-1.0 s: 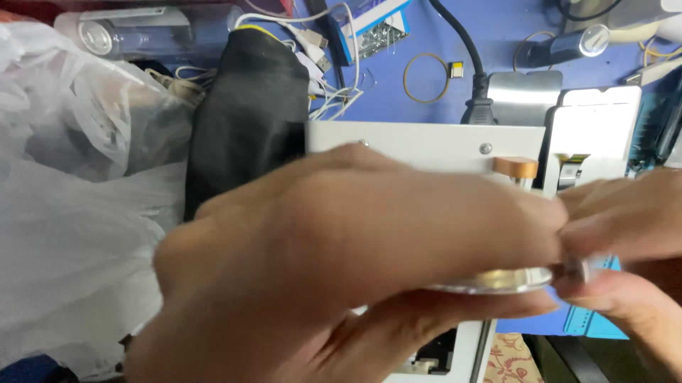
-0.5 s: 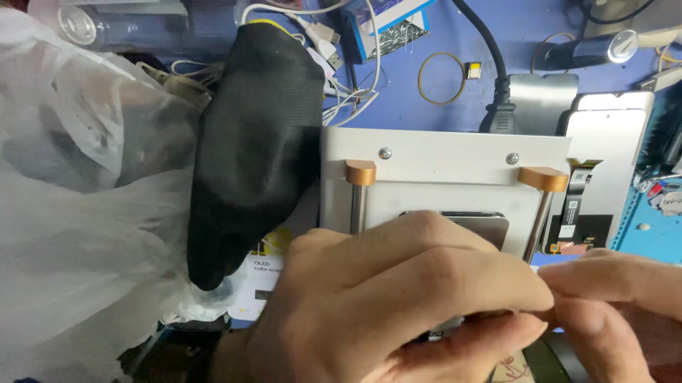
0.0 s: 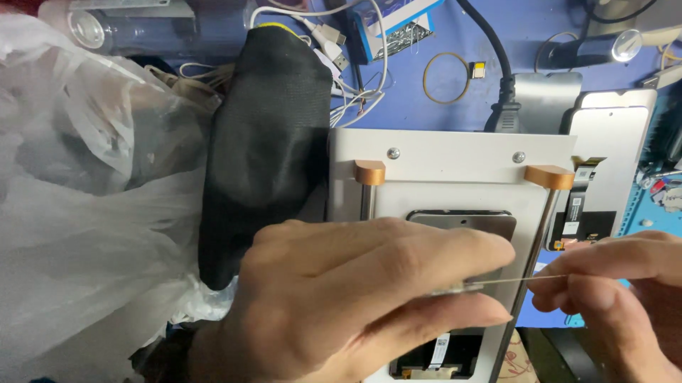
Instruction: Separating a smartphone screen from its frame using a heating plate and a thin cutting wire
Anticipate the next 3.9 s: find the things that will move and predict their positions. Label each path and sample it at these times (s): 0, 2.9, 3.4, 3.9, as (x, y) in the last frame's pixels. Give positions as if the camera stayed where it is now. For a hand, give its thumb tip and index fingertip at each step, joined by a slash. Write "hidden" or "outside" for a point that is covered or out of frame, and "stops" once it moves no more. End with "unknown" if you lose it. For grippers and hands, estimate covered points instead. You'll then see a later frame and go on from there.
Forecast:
spool of gold cutting wire: (448, 288) (307, 246) (320, 251) (368, 238)
left hand: (499, 304)/(487, 245) (365, 250)/(319, 213) (354, 279)/(319, 228) (332, 257)/(300, 189)

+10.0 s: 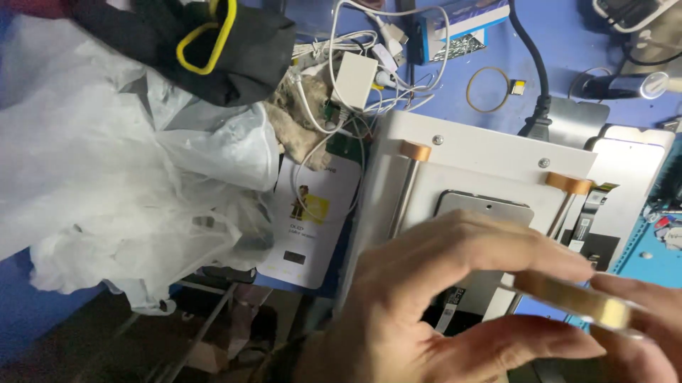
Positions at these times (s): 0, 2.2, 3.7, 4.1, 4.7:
spool of gold cutting wire: (570, 301) (345, 205) (349, 206) (345, 209) (325, 217)
left hand: outside/(601, 260) (378, 212)/(366, 186) (383, 199)/(373, 183) (376, 200)/(368, 184) (353, 204)/(336, 196)

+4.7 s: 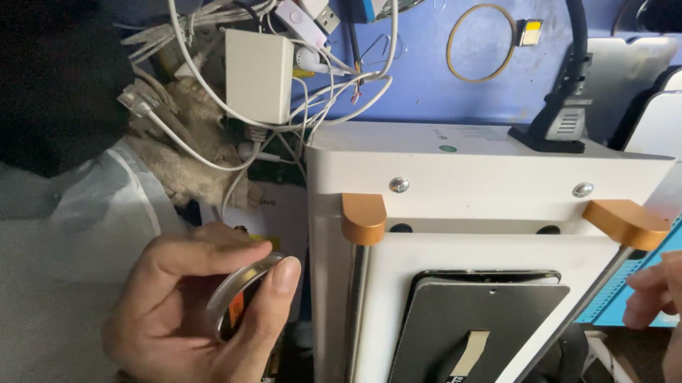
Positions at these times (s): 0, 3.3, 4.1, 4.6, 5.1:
spool of gold cutting wire: (245, 297) (167, 308) (234, 283) (249, 289) (188, 277)
left hand: (290, 258)/(260, 255) (178, 325)/(205, 277) (249, 277)/(263, 250) (246, 286)/(268, 259) (171, 265)/(199, 242)
right hand: (649, 289)/(632, 284) (667, 231)/(639, 287) unknown

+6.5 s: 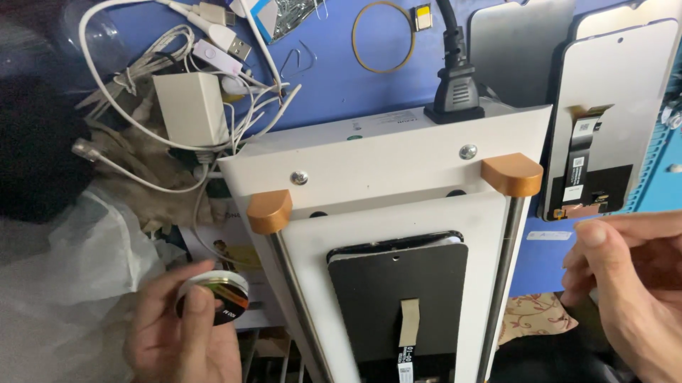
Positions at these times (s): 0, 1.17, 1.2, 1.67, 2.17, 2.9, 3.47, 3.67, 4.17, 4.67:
spool of gold cutting wire: (212, 298) (224, 310) (221, 313) (207, 319) (184, 313) (164, 315) (173, 316) (179, 314) (214, 305) (249, 303)
left hand: (197, 288)/(201, 269) (215, 298)/(244, 266) (211, 302)/(242, 271) (191, 302)/(224, 278) (170, 295)/(196, 276) (142, 292)/(159, 277) (153, 294)/(165, 277) (160, 289)/(175, 273) (197, 285)/(211, 265) (242, 282)/(250, 262)

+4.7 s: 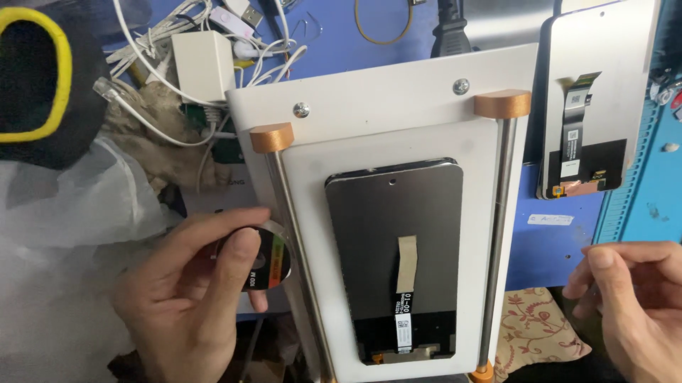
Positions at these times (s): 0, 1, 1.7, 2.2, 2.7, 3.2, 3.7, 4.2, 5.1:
spool of gold cutting wire: (256, 255) (210, 278) (174, 301) (173, 307) (206, 297) (260, 274) (252, 271) (196, 296) (144, 325)
left hand: (250, 231)/(259, 217) (201, 257)/(225, 241) (164, 282)/(179, 263) (156, 281)/(177, 267) (189, 273)/(207, 258) (253, 247)/(261, 232) (249, 248)/(266, 229) (187, 275)/(211, 254) (126, 299)/(143, 285)
right hand: (599, 240)/(595, 253) (645, 216)/(632, 207) (588, 205)/(569, 192) (556, 211)/(548, 219) (571, 239)/(559, 255) (585, 257)/(571, 270) (603, 250)/(580, 270) (596, 225)/(578, 225) (525, 206)/(523, 216)

